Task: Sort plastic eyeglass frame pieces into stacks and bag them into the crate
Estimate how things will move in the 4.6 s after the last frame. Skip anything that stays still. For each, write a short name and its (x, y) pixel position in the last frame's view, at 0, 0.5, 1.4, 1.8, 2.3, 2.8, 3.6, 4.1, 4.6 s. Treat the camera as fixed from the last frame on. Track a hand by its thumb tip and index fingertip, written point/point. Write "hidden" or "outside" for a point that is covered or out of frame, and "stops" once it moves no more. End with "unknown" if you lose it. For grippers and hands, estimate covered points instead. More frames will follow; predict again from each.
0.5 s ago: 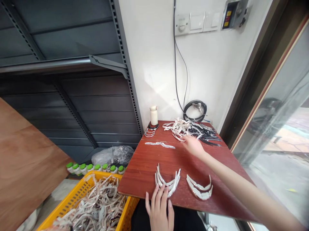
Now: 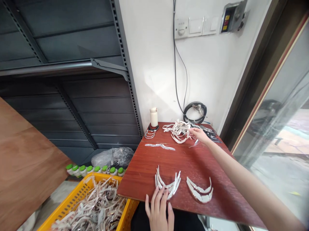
white curved frame piece: (189, 133) (198, 178) (200, 187) (200, 187) (200, 187) (200, 187) hidden hidden hidden
white curved frame piece: hidden hidden hidden (190, 132) (197, 128) (172, 180) (166, 179) (164, 176) (169, 181)
left hand: (167, 203)/(168, 191) (167, 203)/(169, 191) (166, 203)/(168, 191) (166, 201)/(167, 191) (166, 203)/(166, 191) (166, 205)/(167, 197) stops
right hand: (187, 129)/(188, 133) (192, 173)/(194, 173) (191, 148)/(190, 149) (190, 134)/(190, 136) (202, 124)/(200, 125) (159, 166)/(161, 164) (168, 175)/(167, 175) (170, 185)/(170, 187) (171, 193)/(170, 197)

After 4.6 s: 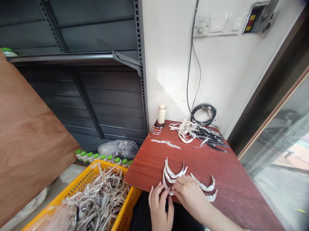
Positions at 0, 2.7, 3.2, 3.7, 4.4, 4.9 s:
left hand: (166, 198)/(169, 189) outside outside outside outside outside

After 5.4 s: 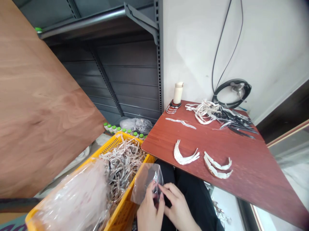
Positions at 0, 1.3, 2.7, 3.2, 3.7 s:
left hand: (157, 196)/(155, 183) (160, 193)/(158, 184) (160, 192)/(158, 183) (157, 192)/(157, 182) (156, 190)/(155, 182)
right hand: (161, 201)/(156, 187) (185, 165)/(184, 163) (182, 163)/(183, 156) (180, 164)/(179, 158) (180, 168)/(179, 166)

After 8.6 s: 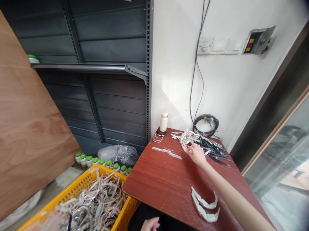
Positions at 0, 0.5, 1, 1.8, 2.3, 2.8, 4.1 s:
white curved frame piece: (185, 146) (162, 204) (169, 204) (169, 205) (169, 205) (169, 205) hidden
white curved frame piece: hidden hidden (185, 147) (170, 202) (170, 202) (170, 202) hidden
white curved frame piece: hidden hidden hidden hidden (187, 143) (178, 158) (170, 195)
right hand: (188, 151)/(187, 152) (166, 199)/(165, 201) (187, 151)/(187, 151) (172, 168)/(171, 169) (189, 145)/(188, 148) (186, 161)/(184, 163) (194, 141)/(192, 142)

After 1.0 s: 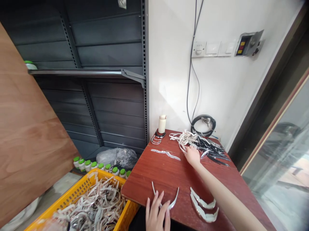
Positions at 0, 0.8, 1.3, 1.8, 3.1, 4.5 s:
white curved frame piece: (183, 148) (169, 204) (169, 204) (169, 204) hidden hidden
white curved frame piece: hidden hidden (185, 144) (176, 159) (169, 196) hidden
white curved frame piece: hidden hidden hidden hidden (190, 143) (172, 198)
left hand: (164, 208)/(169, 201) (163, 208)/(162, 196) (164, 207)/(166, 204) (164, 209)/(167, 204) (165, 208)/(167, 198) (167, 209)/(167, 197)
right hand: (186, 152)/(186, 152) (170, 169)/(170, 171) (187, 146)/(186, 149) (184, 162)/(183, 163) (192, 141)/(190, 142) (190, 146)/(189, 147)

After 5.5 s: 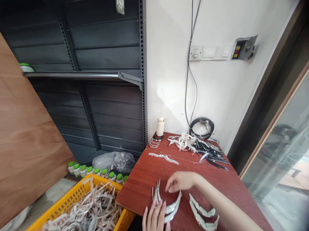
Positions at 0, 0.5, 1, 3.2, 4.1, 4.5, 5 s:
white curved frame piece: hidden (182, 141) (167, 163) hidden hidden hidden hidden
right hand: (171, 190)/(167, 189) (180, 143)/(183, 144) (173, 168)/(173, 171) outside outside outside outside

